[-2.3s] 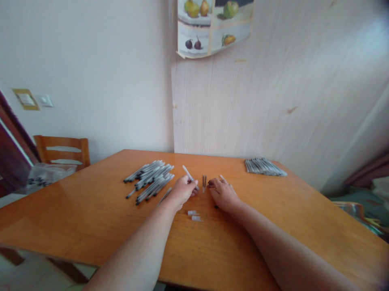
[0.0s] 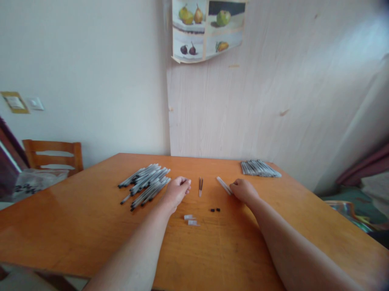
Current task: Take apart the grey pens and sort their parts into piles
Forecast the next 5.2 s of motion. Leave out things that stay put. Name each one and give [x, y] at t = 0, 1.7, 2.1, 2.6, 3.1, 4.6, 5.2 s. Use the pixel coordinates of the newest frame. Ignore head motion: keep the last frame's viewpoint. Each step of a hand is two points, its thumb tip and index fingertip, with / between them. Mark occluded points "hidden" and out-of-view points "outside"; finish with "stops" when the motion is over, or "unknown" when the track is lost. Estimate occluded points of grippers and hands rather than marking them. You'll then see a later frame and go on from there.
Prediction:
translucent empty pen barrel: [224, 186] [214, 184] stops
grey pen (barrel): [162, 199] [162, 199] [166, 199] [172, 200] [179, 201] [197, 190] [195, 193]
clear pen cap: hidden hidden hidden hidden [189, 186] [210, 183] [218, 175]
small black pen end plug: hidden [144, 224] [149, 223] [158, 221] [167, 219] hidden hidden
left hand: [192, 182]/[190, 185] [196, 194]/[199, 187] [174, 187]/[175, 183] [167, 192]/[171, 188] [191, 184]/[187, 178] [208, 188]/[205, 195] [205, 188]/[203, 194]
right hand: [233, 186]/[234, 190] [209, 191]/[205, 186] [214, 191]/[210, 185] [214, 190]/[211, 184] [205, 187]/[203, 185] [212, 176]/[212, 183] [223, 169]/[221, 175]

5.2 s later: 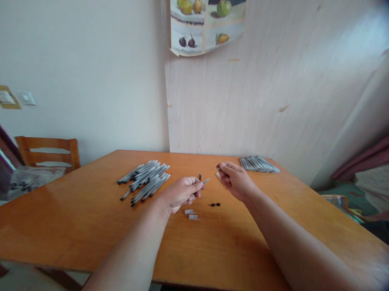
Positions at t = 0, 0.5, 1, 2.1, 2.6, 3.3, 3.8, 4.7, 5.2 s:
grey pen (barrel): [196, 188] [188, 183] [185, 181] [186, 178] [191, 175] stops
clear pen cap: [219, 171] [220, 186] [212, 188] [200, 210] stops
small black pen end plug: hidden hidden hidden [190, 192] [198, 189] [200, 184] [201, 185] [203, 185] [204, 184]
left hand: [205, 184]/[203, 189] [194, 177]/[193, 181] [191, 175]/[189, 179] [188, 173]/[188, 170] [192, 173]/[193, 170] [194, 171]/[192, 173] [195, 172]/[193, 174] [197, 174]/[195, 175] [198, 175]/[196, 177]
right hand: [223, 165]/[222, 170] [219, 187]/[220, 186] [215, 190]/[215, 190] [201, 197]/[202, 202] [198, 189]/[201, 196] [200, 187]/[204, 190] [201, 186]/[204, 190] [203, 182]/[206, 192] [205, 180]/[206, 189]

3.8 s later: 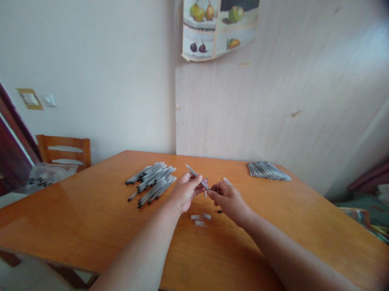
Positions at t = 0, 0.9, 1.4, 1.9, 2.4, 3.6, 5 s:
small black pen end plug: [209, 190] [211, 190] [212, 189] [213, 190] [213, 189] [219, 199] [221, 208]
right hand: [209, 191]/[211, 195] [211, 187]/[213, 197] [213, 185]/[214, 194] [211, 188]/[213, 196] [211, 189]/[214, 196] [220, 202]/[221, 202] [215, 189]/[218, 195]

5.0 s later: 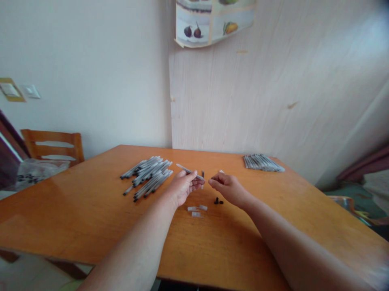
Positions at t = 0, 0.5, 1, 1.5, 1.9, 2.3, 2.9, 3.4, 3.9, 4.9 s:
grey pen (barrel): [191, 172] [183, 168] [171, 165] [180, 169] [181, 168] [183, 169] [189, 174] [191, 174] [196, 172] [220, 178]
left hand: [198, 173]/[197, 175] [189, 167]/[187, 170] [176, 162]/[176, 165] [188, 167]/[185, 171] [190, 168]/[187, 171] [192, 170]/[189, 173] [197, 176]/[194, 178] [198, 178]/[197, 180] [204, 176]/[203, 179] [198, 182]/[197, 183]
right hand: [211, 181]/[214, 187] [213, 181]/[216, 186] [220, 179]/[223, 184] [217, 181]/[219, 184] [215, 181]/[212, 182] [210, 182]/[208, 180] [209, 184]/[204, 179] [208, 186]/[202, 181] [202, 183]/[203, 185] [227, 182]/[230, 184]

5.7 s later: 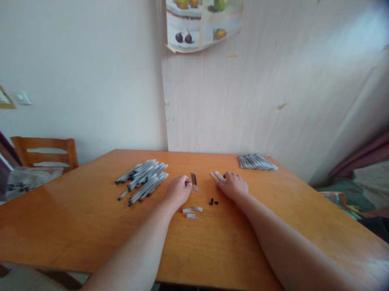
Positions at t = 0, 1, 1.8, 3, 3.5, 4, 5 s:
left hand: [189, 184]/[190, 184] [199, 189]/[199, 183] [196, 188]/[198, 184] [190, 183]/[189, 184] stops
right hand: [219, 181]/[225, 180] [222, 177]/[227, 176] [227, 174]/[230, 174] [237, 161]/[233, 164] [240, 167]/[234, 168] [237, 170]/[233, 177] [231, 170]/[228, 178]

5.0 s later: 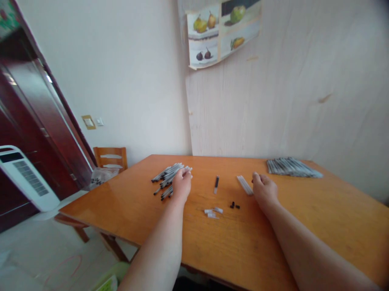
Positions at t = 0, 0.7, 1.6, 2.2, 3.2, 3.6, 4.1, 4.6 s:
grey capped pen: hidden hidden hidden hidden hidden hidden [181, 178] [194, 175]
right hand: [255, 174]/[252, 182] [257, 174]/[252, 182] [258, 174]/[254, 182] [258, 174]/[253, 182] [257, 174]/[253, 183] [257, 175]/[252, 183] [257, 174]/[252, 181] [247, 171]/[246, 181]

